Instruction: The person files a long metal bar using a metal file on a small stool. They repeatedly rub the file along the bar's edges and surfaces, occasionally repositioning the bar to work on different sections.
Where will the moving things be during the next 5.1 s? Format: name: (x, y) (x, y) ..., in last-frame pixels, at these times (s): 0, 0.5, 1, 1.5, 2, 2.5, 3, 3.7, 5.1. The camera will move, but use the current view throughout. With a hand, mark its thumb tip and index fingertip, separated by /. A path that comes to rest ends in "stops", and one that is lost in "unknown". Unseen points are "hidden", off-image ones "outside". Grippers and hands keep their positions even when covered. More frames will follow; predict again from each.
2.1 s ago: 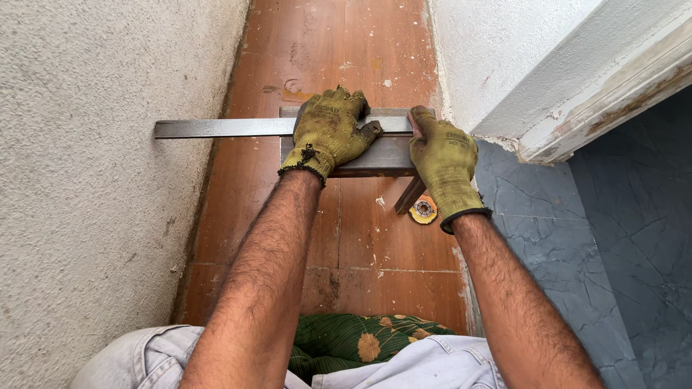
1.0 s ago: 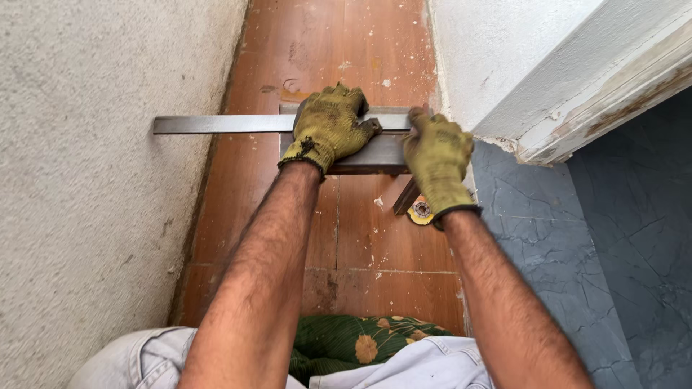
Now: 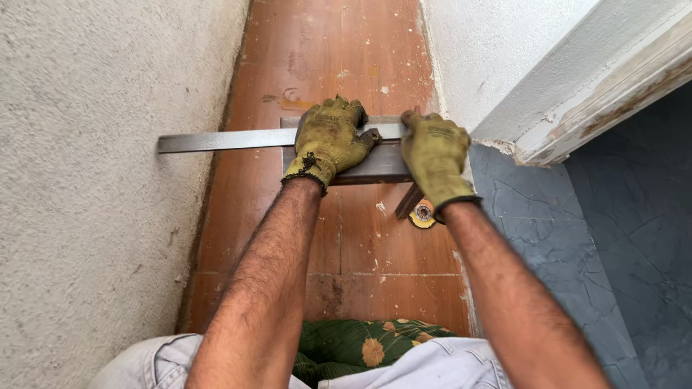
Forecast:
small reddish-brown abrasive piece: (415, 117) (409, 120) (421, 131) (427, 132) (421, 120) (419, 117) (416, 128) (418, 111) (419, 130)
right hand: (403, 142)/(406, 129) (401, 148)/(396, 129) (411, 147)/(410, 124) (425, 152)/(420, 131) (415, 144)/(410, 126) (410, 148)/(408, 129) (407, 143)/(405, 129) (405, 145)/(408, 130) (405, 151)/(410, 123)

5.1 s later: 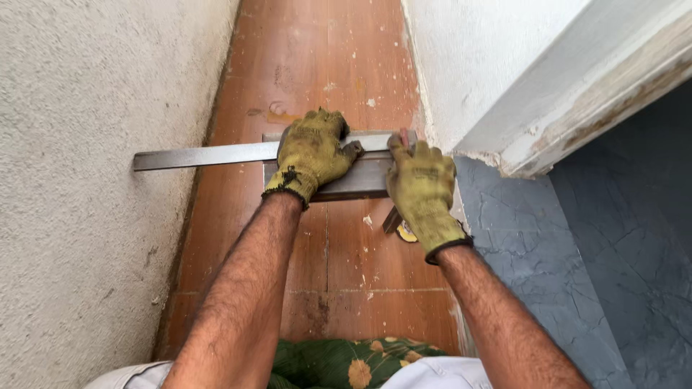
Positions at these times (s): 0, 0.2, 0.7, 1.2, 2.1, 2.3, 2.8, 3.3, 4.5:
long metal angle bar: (267, 150) (267, 147) (270, 147) (270, 149) (277, 140) (281, 140) (289, 144) (304, 138) (314, 124)
small reddish-brown abrasive piece: (404, 138) (412, 129) (408, 129) (407, 132) (420, 128) (415, 128) (351, 129) (328, 118) (356, 109)
left hand: (361, 145)/(340, 132) (357, 146)/(341, 131) (358, 146)/(343, 131) (348, 135)/(339, 133) (252, 162)/(235, 153) (253, 158)/(240, 147) (253, 161)/(249, 153) (260, 148)/(260, 130) (353, 134)/(338, 118)
right hand: (391, 160)/(395, 132) (397, 158)/(399, 137) (406, 149)/(406, 122) (392, 159)/(394, 135) (422, 152)/(416, 118) (421, 148)/(417, 117) (358, 150)/(345, 124) (339, 141)/(331, 120) (358, 123)/(353, 102)

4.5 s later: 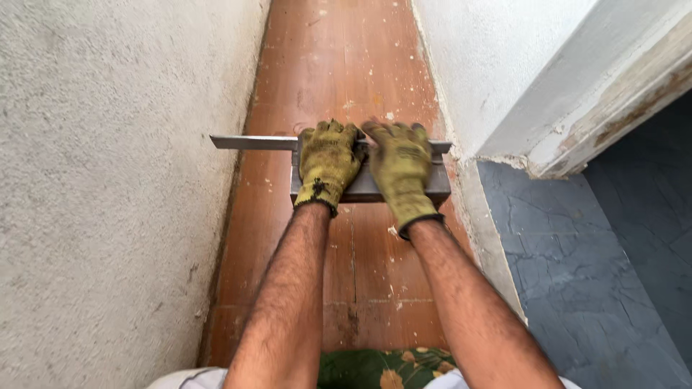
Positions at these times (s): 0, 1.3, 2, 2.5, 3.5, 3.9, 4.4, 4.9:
long metal angle bar: (331, 145) (328, 144) (316, 143) (324, 141) (329, 134) (324, 138) (331, 134) (330, 134)
small reddish-brown abrasive piece: (370, 129) (404, 126) (396, 119) (403, 121) (408, 117) (405, 122) (381, 119) (385, 122)
left hand: (368, 152)/(353, 137) (367, 151)/(350, 140) (362, 146)/(344, 135) (369, 147)/(349, 133) (367, 138)/(352, 129) (370, 143)/(352, 131) (360, 138)/(352, 126) (363, 140)/(357, 129)
right hand: (372, 142)/(366, 123) (398, 135)/(397, 116) (394, 133)/(389, 113) (402, 131)/(396, 108) (405, 124)/(402, 107) (405, 128)/(404, 118) (370, 131)/(365, 117) (378, 139)/(377, 116)

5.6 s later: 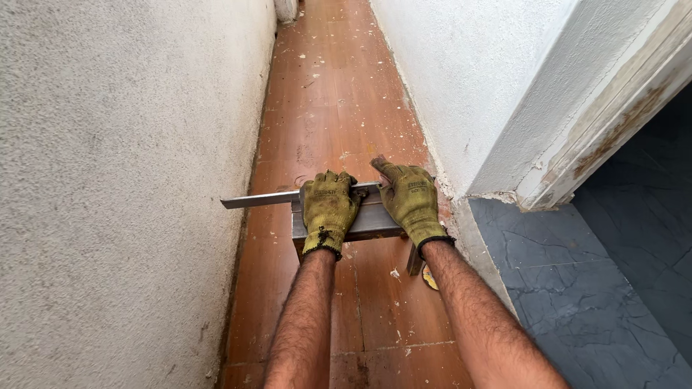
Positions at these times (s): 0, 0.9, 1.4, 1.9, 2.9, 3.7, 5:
small reddish-brown abrasive piece: (382, 168) (357, 182) (377, 166) (372, 181) (379, 185) (376, 191) (400, 187)
left hand: (365, 193)/(349, 185) (355, 199)/(342, 188) (358, 197)/(341, 189) (356, 199)/(341, 190) (357, 198)/(341, 190) (355, 198)/(346, 188) (334, 202)/(323, 195)
right hand: (383, 181)/(373, 164) (375, 190)/(363, 176) (389, 181)/(383, 163) (381, 184)/(373, 170) (384, 185)/(380, 174) (383, 189)/(373, 181) (400, 186)/(391, 169)

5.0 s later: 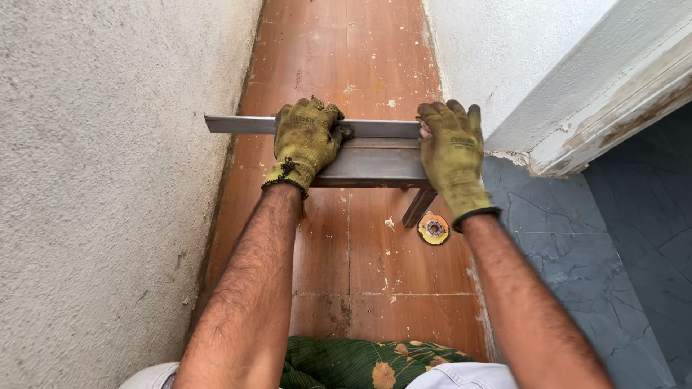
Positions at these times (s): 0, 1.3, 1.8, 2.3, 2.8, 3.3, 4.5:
long metal angle bar: (329, 128) (338, 141) (336, 135) stops
small reddish-brown abrasive piece: (424, 128) (375, 141) (379, 137) (390, 134) (411, 136) (427, 134) (423, 132)
left hand: (348, 134)/(337, 125) (356, 144)/(340, 129) (358, 146)/(342, 130) (358, 140)/(343, 131) stops
right hand: (424, 127)/(418, 105) (369, 136)/(366, 114) (381, 138)/(383, 123) (385, 135)/(381, 124) (413, 126)/(407, 121) (428, 129)/(423, 123) (418, 130)/(412, 119)

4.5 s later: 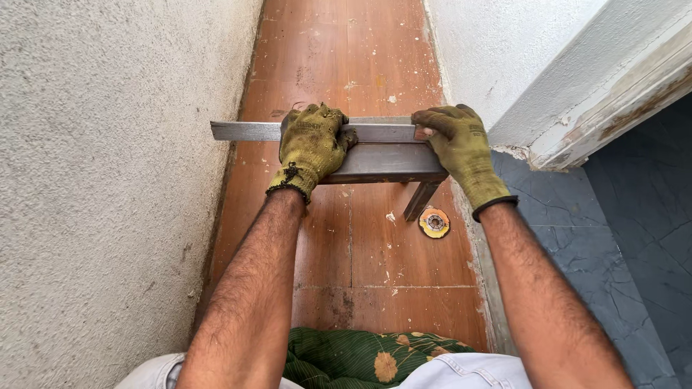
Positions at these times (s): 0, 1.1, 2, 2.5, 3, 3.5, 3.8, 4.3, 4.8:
long metal angle bar: (337, 133) (337, 138) (338, 137) (341, 137) (366, 138) (393, 140) stops
small reddish-brown abrasive piece: (422, 132) (374, 136) (431, 136) (437, 139) (399, 140) (440, 140) (406, 136) (417, 138) (435, 137)
right hand: (417, 129)/(411, 119) (387, 134)/(373, 126) (433, 130)/(426, 127) (432, 132)/(427, 125) (407, 138)/(397, 127) (432, 135)/(425, 132) (405, 145)/(410, 124) (416, 140)/(419, 124) (440, 135)/(439, 124)

